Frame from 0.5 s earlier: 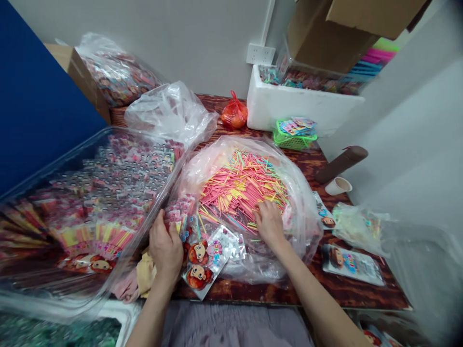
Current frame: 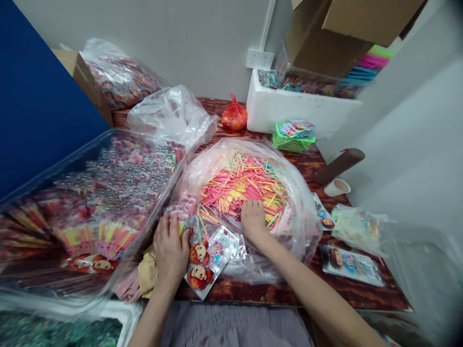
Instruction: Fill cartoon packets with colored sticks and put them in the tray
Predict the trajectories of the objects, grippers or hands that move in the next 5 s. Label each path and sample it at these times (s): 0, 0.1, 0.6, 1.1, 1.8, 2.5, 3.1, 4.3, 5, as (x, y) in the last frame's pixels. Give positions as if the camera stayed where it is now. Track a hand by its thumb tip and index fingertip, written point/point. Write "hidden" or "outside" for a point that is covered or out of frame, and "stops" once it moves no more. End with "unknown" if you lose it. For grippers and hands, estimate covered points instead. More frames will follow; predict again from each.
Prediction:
clear cartoon packet: (176, 229) (175, 229) (172, 245) stops
clear cartoon packet: (207, 250) (207, 250) (207, 250) (207, 250) (207, 250) (214, 243) (216, 252) (214, 252) (225, 260)
small bunch of pink and yellow sticks: hidden hidden (254, 206) (253, 220) (253, 226) (255, 234) (257, 234) (248, 215) (246, 214)
left hand: (187, 229)/(177, 213) (187, 227)/(176, 212) (207, 229)/(202, 208) (250, 235)/(251, 214) (259, 251)/(261, 223) (218, 244)/(221, 229) (219, 232)/(214, 244) (217, 232)/(220, 236) (231, 237)/(233, 245)
right hand: (248, 210)/(246, 208) (250, 210)/(247, 209) (252, 208)/(250, 213) (254, 221)/(249, 218) (251, 236)/(245, 231) (251, 234)/(246, 233) (251, 234)/(247, 231) (253, 220)/(242, 216) (250, 202)/(240, 206)

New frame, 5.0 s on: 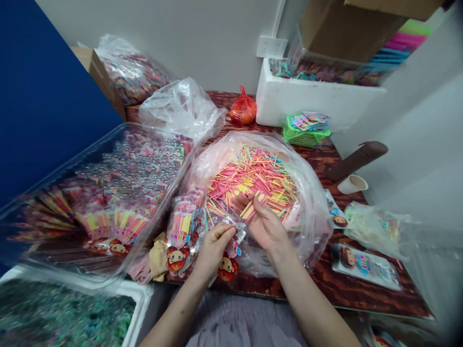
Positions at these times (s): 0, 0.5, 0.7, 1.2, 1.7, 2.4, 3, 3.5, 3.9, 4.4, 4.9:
clear cartoon packet: (229, 250) (226, 248) (228, 246) (202, 263) (188, 225) hidden hidden hidden hidden hidden hidden
stack of filled cartoon packets: (183, 227) (183, 227) (183, 227) (183, 227) (186, 220) (183, 221) (182, 234) (187, 229) (191, 222) (185, 224) (186, 223)
small bunch of pink and yellow sticks: (252, 206) (239, 218) (235, 228) (207, 253) (190, 220) hidden hidden hidden hidden hidden hidden
left hand: (236, 229)/(238, 237) (234, 230)/(237, 227) (233, 230)/(235, 224) (208, 233)/(211, 230) (177, 221)/(181, 215) (190, 232)/(164, 215) (189, 239)/(177, 226) (195, 238)/(174, 214) (199, 229)/(184, 209) (198, 228)/(189, 214) (196, 227)/(190, 213)
right hand: (256, 195)/(246, 198) (236, 219)/(231, 212) (242, 217)/(237, 209) (211, 231)/(207, 236) (199, 199)/(204, 194) (191, 205)/(191, 202) (181, 239)/(178, 220) (205, 207)/(188, 212) (202, 201)/(201, 201) (189, 235)/(180, 229) (181, 238)/(181, 232)

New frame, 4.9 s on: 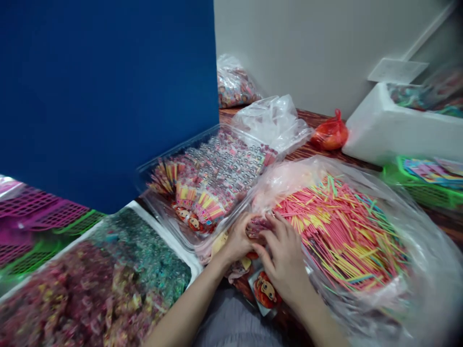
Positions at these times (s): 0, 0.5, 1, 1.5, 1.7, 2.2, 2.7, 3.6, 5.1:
stack of filled cartoon packets: (258, 229) (211, 230) (158, 169) (166, 190) (169, 190) (167, 198) (178, 195) (185, 198) (188, 208)
left hand: (264, 237)/(261, 220) (235, 250)/(229, 213) (167, 167)/(164, 156) (177, 193)/(181, 182) (181, 191)/(185, 184) (183, 194)/(186, 190) (198, 172)/(186, 140) unknown
right hand: (258, 243)/(257, 236) (344, 258)/(335, 247) (198, 224)/(194, 225) (196, 220)/(196, 222) (194, 222)/(191, 225) (192, 177)/(204, 161) (190, 169)/(205, 156) (184, 186)/(193, 180) (189, 211)/(191, 181)

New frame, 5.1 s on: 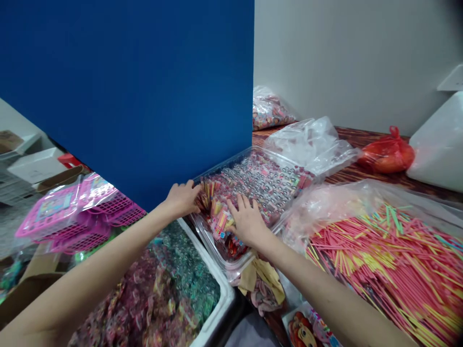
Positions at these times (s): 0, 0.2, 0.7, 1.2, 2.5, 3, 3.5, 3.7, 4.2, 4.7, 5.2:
stack of filled cartoon packets: (225, 224) (225, 219) (229, 220) (237, 226) hidden hidden (234, 229) stops
crumpled yellow and pink cloth: (260, 283) (260, 283) (260, 283) (260, 283) (260, 283) (260, 283) (260, 283) (256, 273) (251, 273) (258, 272) (256, 272)
left hand: (199, 206)/(200, 188) (203, 202)/(202, 195) (203, 195)/(219, 183) (230, 227)/(218, 219) unknown
right hand: (225, 226)/(228, 198) (225, 220)/(229, 197) (254, 216)/(248, 214) (306, 250)/(297, 245) (313, 272)/(303, 266) (318, 277)/(308, 274) outside/(426, 346) outside outside (446, 341)/(432, 331) outside/(436, 337)

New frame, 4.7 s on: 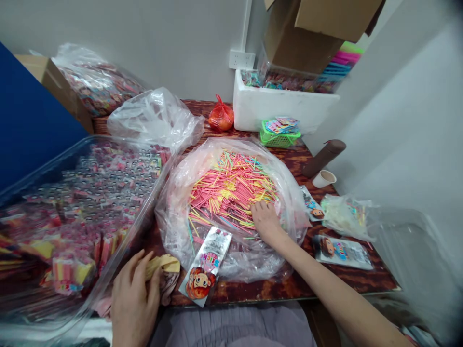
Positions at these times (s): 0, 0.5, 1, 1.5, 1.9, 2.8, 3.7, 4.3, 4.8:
clear cartoon packet: (207, 265) (207, 265) (207, 265) (207, 265) (210, 255) (197, 242) (196, 263) (197, 263) (203, 267)
small bunch of pink and yellow sticks: hidden hidden (261, 199) (251, 232) (251, 240) (258, 231) (237, 205) (249, 223) (245, 241)
crumpled yellow and pink cloth: (150, 277) (147, 281) (141, 287) stops
left hand: (158, 269)/(155, 252) (173, 264)/(172, 249) (186, 253)/(186, 240) (255, 256)/(258, 228) (214, 249)/(207, 237) (192, 236)/(195, 231) (193, 238)/(191, 251) (193, 238)/(193, 243) (206, 245)/(206, 248)
right hand: (256, 213)/(253, 212) (258, 215)/(255, 214) (257, 202)/(255, 204) (246, 240)/(240, 236) (246, 241)/(240, 245) (253, 230)/(250, 231) (244, 207)/(240, 207) (243, 221)/(241, 217) (241, 241)/(235, 244)

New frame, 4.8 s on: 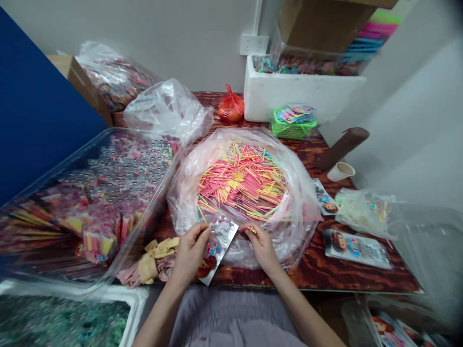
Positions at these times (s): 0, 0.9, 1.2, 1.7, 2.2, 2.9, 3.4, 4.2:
clear cartoon packet: (209, 251) (216, 248) (217, 250) (219, 252) (217, 251) (218, 251) (214, 255) (193, 237)
small bunch of pink and yellow sticks: (251, 230) (246, 204) (243, 208) (246, 205) (241, 207) (241, 209) (229, 228) (201, 234)
left hand: (212, 230)/(213, 233) (219, 232)/(219, 243) (220, 234)/(221, 234) (222, 234)/(223, 250) (219, 234)/(222, 236) (223, 238)/(226, 239) (221, 236)/(225, 233) (204, 237)/(205, 220)
right hand: (246, 230)/(241, 232) (246, 199)/(243, 200) (241, 201)/(240, 202) (246, 199)/(245, 199) (241, 200)/(239, 201) (241, 203)/(241, 203) (224, 233)/(217, 225) (209, 238)/(192, 238)

